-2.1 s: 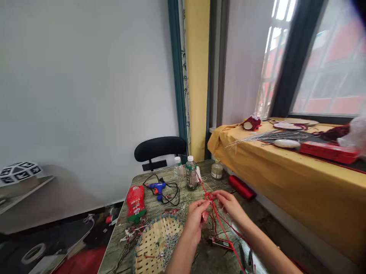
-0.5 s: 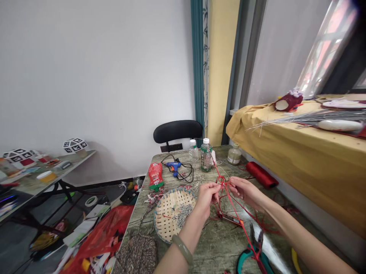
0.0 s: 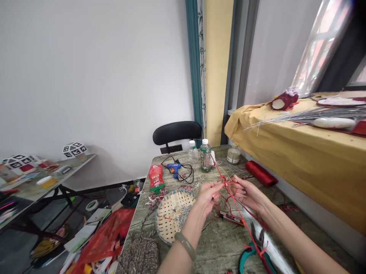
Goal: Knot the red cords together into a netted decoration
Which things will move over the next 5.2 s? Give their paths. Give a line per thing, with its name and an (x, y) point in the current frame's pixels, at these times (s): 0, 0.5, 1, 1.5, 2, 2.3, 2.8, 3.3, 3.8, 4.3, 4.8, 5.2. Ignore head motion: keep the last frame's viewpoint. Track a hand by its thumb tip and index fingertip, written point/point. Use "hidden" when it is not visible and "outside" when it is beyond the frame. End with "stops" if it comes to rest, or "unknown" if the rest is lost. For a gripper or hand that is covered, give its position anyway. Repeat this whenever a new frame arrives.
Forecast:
left hand: (224, 185)/(223, 186) (223, 184)/(222, 186) (214, 188)/(212, 183) (223, 194)/(221, 194) (212, 239)/(219, 238) (220, 243)/(222, 243) (225, 217)/(227, 217) (223, 193)/(226, 194) (225, 192)/(227, 192) (225, 193)/(228, 192) (226, 190)/(228, 188) (228, 189)/(229, 189)
right hand: (233, 177)/(240, 184) (236, 180)/(237, 183) (238, 181)/(236, 184) (247, 190)/(243, 190) (287, 235)/(281, 232) (298, 236)/(291, 237) (254, 205)/(248, 203) (231, 192)/(228, 194) (231, 193)/(227, 195) (230, 195)/(227, 198) (230, 193)/(226, 192) (233, 192)/(229, 191)

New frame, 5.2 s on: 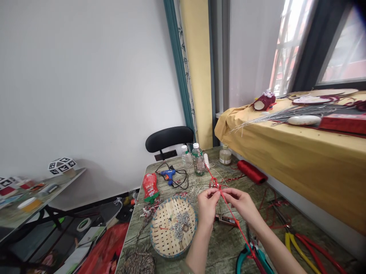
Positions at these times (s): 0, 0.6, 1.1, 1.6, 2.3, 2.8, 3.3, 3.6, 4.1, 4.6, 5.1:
left hand: (219, 191)/(221, 190) (214, 192)/(217, 191) (224, 188)/(219, 182) (220, 187)/(219, 186) (226, 188)/(226, 187) (222, 187)/(223, 187) (217, 187)/(218, 187) (216, 187)/(217, 187) (215, 187)/(216, 187) (192, 189)/(192, 185) (177, 217)/(179, 213)
right hand: (224, 193)/(221, 193) (222, 184)/(221, 186) (219, 185)/(219, 185) (225, 180)/(225, 183) (222, 179)/(220, 180) (224, 180)/(224, 184) (221, 190)/(219, 187) (221, 191)/(219, 184) (217, 191)/(215, 191) (217, 190)/(219, 194) (217, 190)/(218, 193)

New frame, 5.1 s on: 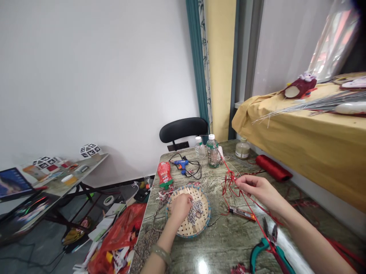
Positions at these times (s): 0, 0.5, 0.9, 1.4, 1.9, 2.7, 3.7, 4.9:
left hand: (190, 204)/(193, 201) (185, 197)/(186, 197) (181, 208)/(182, 206) (188, 200)/(189, 197) (228, 175)/(226, 170) (234, 172)/(234, 169) (235, 179)/(233, 176) (232, 178)/(231, 178)

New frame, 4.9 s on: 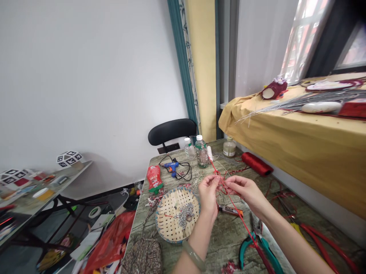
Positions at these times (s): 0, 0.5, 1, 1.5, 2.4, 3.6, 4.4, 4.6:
left hand: (218, 177)/(218, 177) (220, 180)/(220, 175) (220, 181)/(219, 179) (220, 181)/(220, 179) (220, 181)/(221, 178) (225, 182)/(227, 182) (189, 191)/(190, 191) (184, 193)/(185, 192)
right hand: (227, 182)/(226, 184) (234, 183)/(230, 177) (229, 180)/(228, 178) (229, 180)/(226, 181) (228, 182)/(225, 181) (230, 188)/(224, 185) (261, 190)/(259, 188) (267, 191)/(264, 188)

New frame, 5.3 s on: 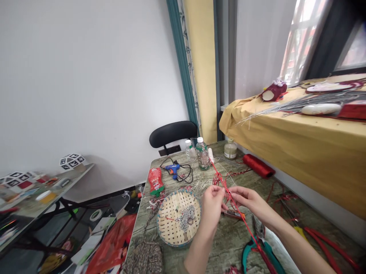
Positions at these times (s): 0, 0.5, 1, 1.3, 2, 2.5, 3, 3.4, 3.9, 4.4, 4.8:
left hand: (224, 188)/(224, 191) (227, 183)/(225, 186) (226, 183)/(225, 185) (225, 185)/(224, 185) (222, 185)/(221, 185) (219, 183)/(218, 186) (224, 188)/(223, 189) (224, 188)/(223, 190) (218, 183)/(221, 187) (221, 182)/(220, 180) (222, 188)/(223, 187)
right hand: (231, 194)/(225, 193) (230, 192)/(230, 197) (229, 187)/(229, 193) (228, 187)/(229, 193) (225, 188)/(222, 187) (226, 183)/(227, 189) (229, 181)/(226, 182) (225, 188)/(231, 197) (228, 181)/(229, 192) (223, 182)/(221, 181) (225, 185)/(222, 181)

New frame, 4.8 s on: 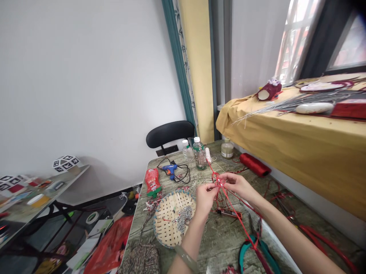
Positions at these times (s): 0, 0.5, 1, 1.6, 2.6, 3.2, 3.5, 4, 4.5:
left hand: (219, 187)/(220, 187) (218, 187)/(214, 184) (222, 191)/(221, 189) (216, 185)/(219, 182) (215, 200)/(218, 191) (221, 183)/(219, 186) (224, 185)/(222, 189) (216, 195)/(219, 188) (226, 195)/(226, 191)
right hand: (221, 184)/(218, 180) (220, 183)/(217, 177) (224, 190)/(223, 192) (236, 192)/(236, 191) (234, 197)/(235, 201) (224, 183)/(224, 185) (230, 187)/(227, 183) (230, 192)/(227, 190) (227, 194)/(226, 192)

